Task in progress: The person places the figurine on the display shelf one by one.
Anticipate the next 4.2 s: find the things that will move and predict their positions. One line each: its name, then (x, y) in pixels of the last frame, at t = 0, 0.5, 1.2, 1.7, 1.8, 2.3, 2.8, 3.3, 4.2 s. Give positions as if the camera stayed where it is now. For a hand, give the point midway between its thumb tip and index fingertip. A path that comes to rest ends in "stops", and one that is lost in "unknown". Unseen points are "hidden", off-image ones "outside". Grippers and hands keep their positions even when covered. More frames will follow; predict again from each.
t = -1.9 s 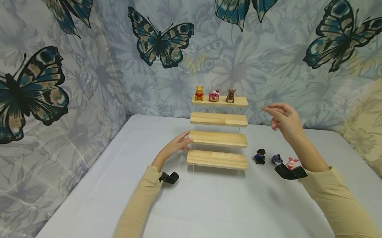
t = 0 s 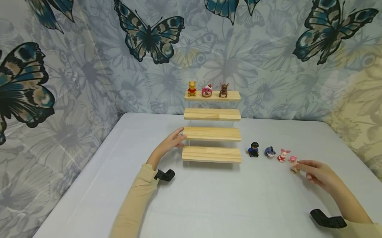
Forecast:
small tan animal figurine: (295, 168) (295, 169) (293, 163) (287, 149) (286, 146) (270, 130) (256, 109) (239, 94) (235, 92)
right hand: (300, 165) (301, 167) (302, 160) (296, 147) (294, 144) (277, 127) (261, 105) (245, 89) (241, 87)

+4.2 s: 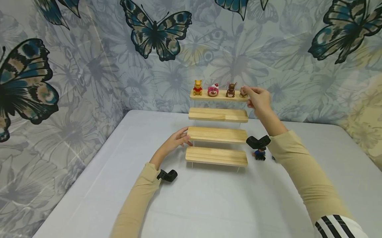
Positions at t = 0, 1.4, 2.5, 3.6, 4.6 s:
toy man with blue top and black hat: (260, 154) (260, 154) (261, 153) (275, 135) (265, 120)
right hand: (250, 86) (265, 134) (270, 146) (284, 129) (276, 113)

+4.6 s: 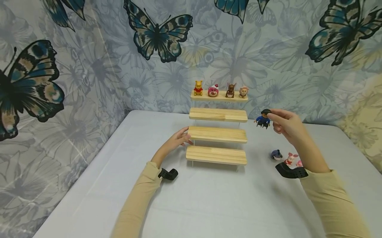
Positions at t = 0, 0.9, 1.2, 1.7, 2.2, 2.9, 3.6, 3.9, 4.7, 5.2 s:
toy man with blue top and black hat: (263, 119) (239, 120) (232, 119) (219, 115) (209, 112) (201, 108) (197, 107) stops
right hand: (274, 112) (248, 113) (240, 111) (227, 109) (217, 105) (209, 100) (203, 100) (203, 100) stops

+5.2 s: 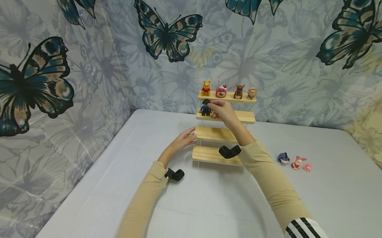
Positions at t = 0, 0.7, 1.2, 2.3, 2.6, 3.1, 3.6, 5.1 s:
right hand: (214, 102) (225, 112) (242, 116) (295, 138) (297, 144) (292, 152) (292, 156) (290, 150)

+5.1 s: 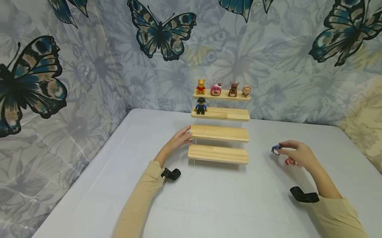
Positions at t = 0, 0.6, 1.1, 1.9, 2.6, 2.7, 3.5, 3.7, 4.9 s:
blue and white shark figurine: (276, 149) (273, 140) (262, 130) (243, 117) (220, 110) (218, 110) (214, 110) stops
right hand: (284, 147) (280, 136) (269, 127) (251, 112) (227, 104) (225, 104) (219, 105) (220, 106) (264, 119)

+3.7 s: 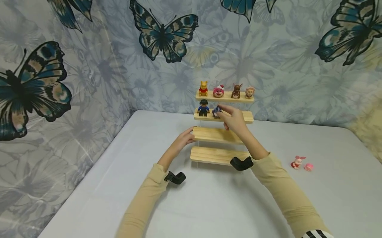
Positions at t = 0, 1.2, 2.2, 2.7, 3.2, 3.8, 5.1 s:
pink Piglet figurine: (297, 163) (297, 163) (297, 163) (297, 163) (295, 164) (292, 160) (269, 128)
right hand: (223, 108) (267, 121) (306, 151) (307, 157) (306, 158) (301, 153) (280, 121)

